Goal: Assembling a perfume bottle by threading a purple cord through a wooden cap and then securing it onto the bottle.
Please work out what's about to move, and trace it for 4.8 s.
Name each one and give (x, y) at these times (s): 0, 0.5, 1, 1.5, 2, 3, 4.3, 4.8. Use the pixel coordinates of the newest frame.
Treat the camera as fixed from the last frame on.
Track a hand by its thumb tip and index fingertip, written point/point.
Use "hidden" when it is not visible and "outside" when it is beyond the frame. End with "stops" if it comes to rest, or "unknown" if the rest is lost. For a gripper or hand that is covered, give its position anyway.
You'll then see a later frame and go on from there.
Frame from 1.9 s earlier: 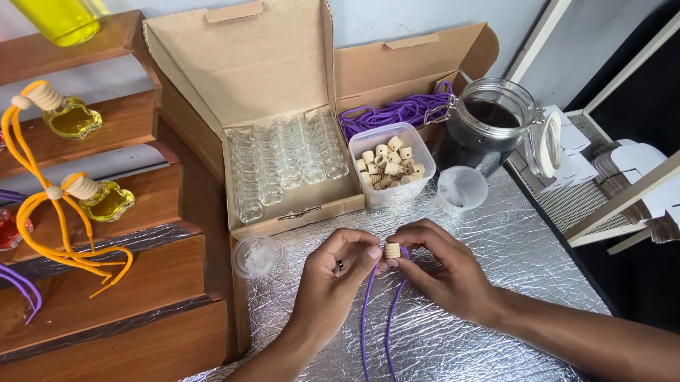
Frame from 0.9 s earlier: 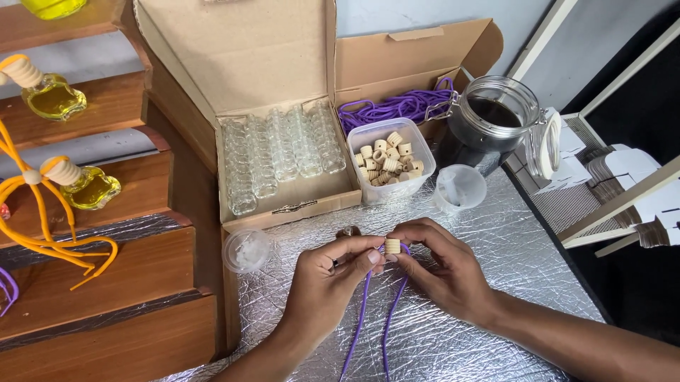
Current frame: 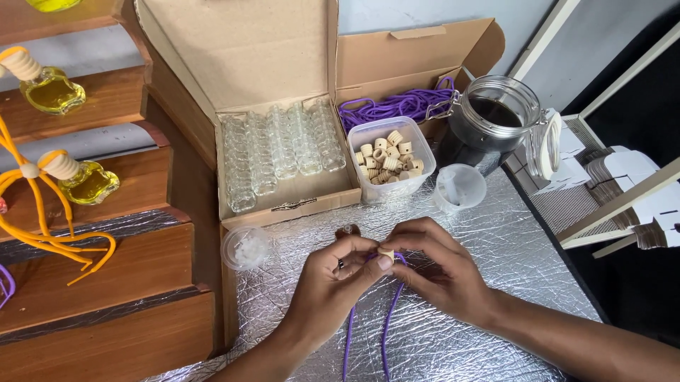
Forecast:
ribbed wooden cap: (386, 255) (379, 245) (378, 248) (363, 252) (363, 249) (342, 223) (378, 258) (388, 252)
purple cord: (375, 308) (371, 300) (390, 315) (393, 309) (383, 312) (353, 306) (369, 319) (375, 310)
left hand: (388, 267)/(391, 259) (378, 257)/(383, 237) (379, 257)/(387, 237) (367, 255)/(378, 240) (363, 248)/(367, 242) (340, 227)/(342, 216) (380, 258)/(372, 254) (376, 266)/(380, 251)
right hand: (388, 274)/(384, 245) (394, 244)/(367, 243) (391, 263)/(376, 272) (381, 276)/(365, 282) (370, 283)/(353, 288) (359, 358)/(345, 350) (381, 277)/(371, 248) (393, 270)/(388, 243)

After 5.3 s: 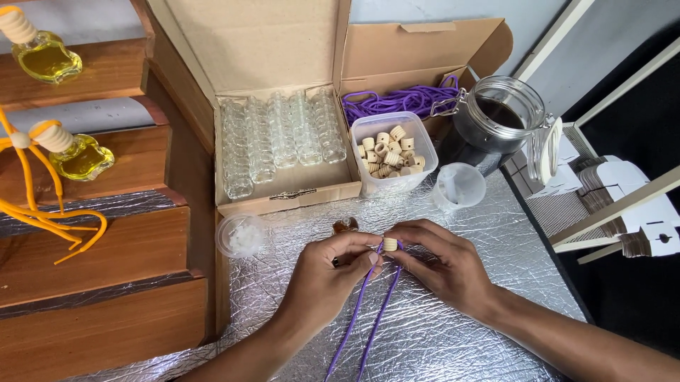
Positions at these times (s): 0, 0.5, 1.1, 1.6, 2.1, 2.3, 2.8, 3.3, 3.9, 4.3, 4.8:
ribbed wooden cap: (390, 244) (390, 242) (394, 222) stops
purple cord: (373, 301) (373, 300) (367, 256) (368, 260) (396, 239) (390, 247) (382, 256) stops
left hand: (376, 262)/(383, 242) (375, 264)/(384, 241) (347, 344)/(369, 368) (334, 332)/(345, 356) (378, 250)/(380, 241) (382, 260)/(388, 241) (383, 268)/(391, 269) (385, 276)/(392, 277) (384, 270)/(396, 270) (383, 265)/(392, 270) (380, 260)/(391, 264)
right hand: (392, 262)/(388, 236) (393, 261)/(388, 235) (390, 301)/(378, 294) (381, 322)/(376, 313) (427, 244)/(428, 237) (406, 267)/(411, 267) (400, 264)/(394, 244) (392, 274)/(383, 260) (399, 263)/(393, 256) (400, 255)/(397, 251) (397, 262)/(395, 259)

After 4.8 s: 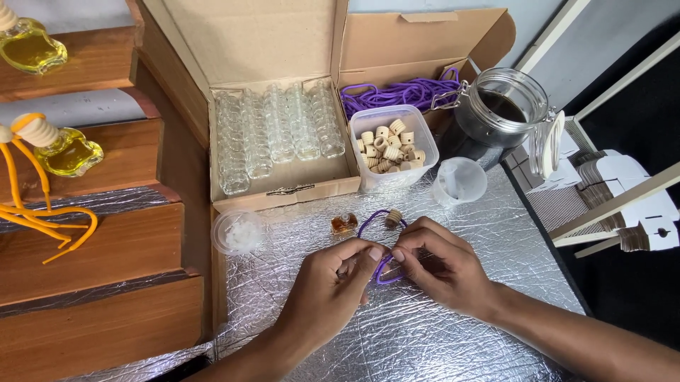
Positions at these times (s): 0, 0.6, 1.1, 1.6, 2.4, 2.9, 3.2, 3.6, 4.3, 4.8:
left hand: (379, 256)/(390, 259) (387, 270)/(389, 276) (386, 269)/(390, 273) (380, 266)/(385, 264) (377, 258)/(385, 263) (375, 254)/(383, 261) stops
right hand: (396, 257)/(395, 254) (397, 256)/(395, 254) (397, 256)/(397, 255) (422, 211)/(415, 213) (387, 148)/(381, 157) (404, 151)/(427, 152) (399, 162)/(424, 165) (388, 151)/(399, 170) (380, 165)/(396, 174) (395, 168)/(394, 170)

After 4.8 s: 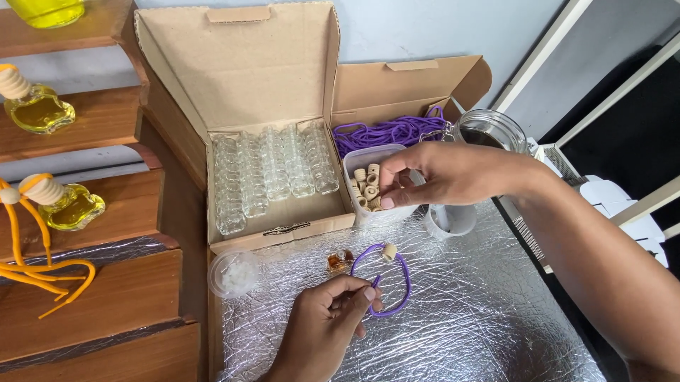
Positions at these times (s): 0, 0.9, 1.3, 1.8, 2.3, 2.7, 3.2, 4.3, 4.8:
small wooden bead: hidden (396, 263) (393, 262) (391, 269) (386, 275) (385, 283) (383, 288) (383, 292) (384, 296)
left hand: (372, 293)/(381, 300) (370, 290)/(379, 296) (370, 292)/(378, 296) (372, 292)/(379, 296) (371, 292)/(380, 295) (379, 305)/(384, 309) (378, 304)/(382, 311) (384, 303)/(388, 311) (389, 305)/(388, 297)
right hand: (390, 208)/(389, 208) (405, 269)/(391, 256) (407, 266)/(389, 250) (399, 281)/(390, 259) (396, 289)/(387, 262) (393, 300)/(390, 268) (392, 306)/(389, 280) (391, 291)/(386, 289) (391, 296)/(386, 300)

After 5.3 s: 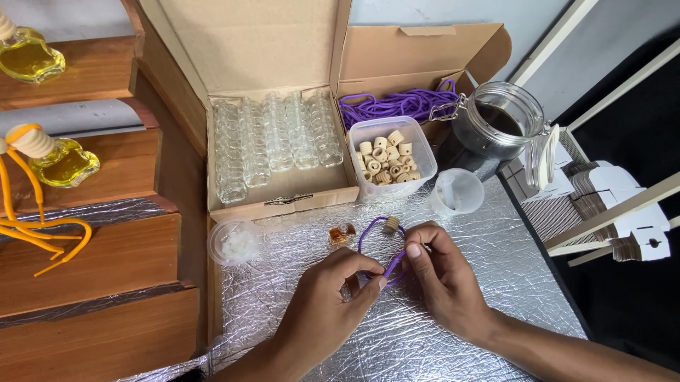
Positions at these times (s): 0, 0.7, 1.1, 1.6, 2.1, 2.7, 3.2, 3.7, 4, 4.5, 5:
ribbed wooden cap: (391, 224) (393, 221) (398, 219) (397, 219) (391, 225) (394, 226) (378, 256) (366, 251) (373, 256) (363, 248) (365, 252)
purple cord: (387, 260) (382, 265) (381, 257) (388, 260) (402, 271) (401, 287) (395, 308) (425, 317) (430, 324) (417, 273) (421, 274)
small wooden bead: (380, 271) (377, 274) (377, 256) (386, 253) (399, 231) (393, 247) (380, 278) (382, 274) (385, 267) (386, 260) (384, 259)
left hand: (384, 283)/(382, 273) (389, 283)/(391, 302) (387, 280)/(392, 299) (396, 296)/(397, 310) (406, 325)/(400, 343) (374, 273)/(380, 279) (374, 266)/(381, 249) (359, 252)/(373, 243) (366, 255)/(380, 248) (360, 249)/(372, 236) (363, 253)/(375, 240)
right hand: (410, 250)/(404, 254) (387, 310)/(386, 303) (401, 260)/(389, 284) (393, 256)/(392, 277) (408, 236)/(392, 242) (404, 255)/(391, 264) (384, 285)/(370, 288) (386, 285)/(384, 293) (391, 286)/(388, 281) (394, 277)/(394, 278) (398, 270)/(395, 269)

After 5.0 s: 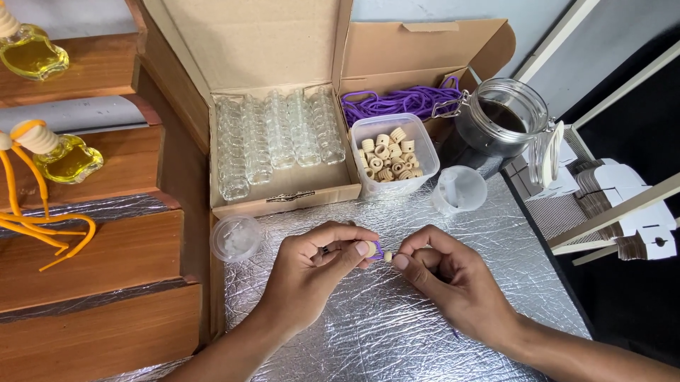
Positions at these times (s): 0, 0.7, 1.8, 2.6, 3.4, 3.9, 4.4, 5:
ribbed wooden cap: (369, 249) (369, 251) (372, 256) (369, 250) (405, 270) (409, 279) (405, 275) (410, 289)
purple cord: (425, 272) (425, 275) (383, 256) (396, 289) (372, 315) (372, 314) (367, 313) (363, 335)
small wooden bead: (388, 257) (385, 259) (386, 263) (371, 262) (391, 270) (394, 277) (391, 272) (396, 286)
left hand: (367, 250)/(378, 238) (372, 253)/(378, 240) (373, 259)/(383, 244) (366, 246)/(366, 223) (388, 277)/(390, 276) (383, 277)/(384, 279) (377, 270)/(380, 274) (382, 284)/(378, 291)
right hand: (402, 268)/(398, 267) (395, 272)/(390, 269) (393, 275)/(388, 274) (402, 264)/(386, 242) (392, 294)/(388, 262) (397, 293)/(392, 274) (393, 286)/(389, 269) (394, 299)/(396, 280)

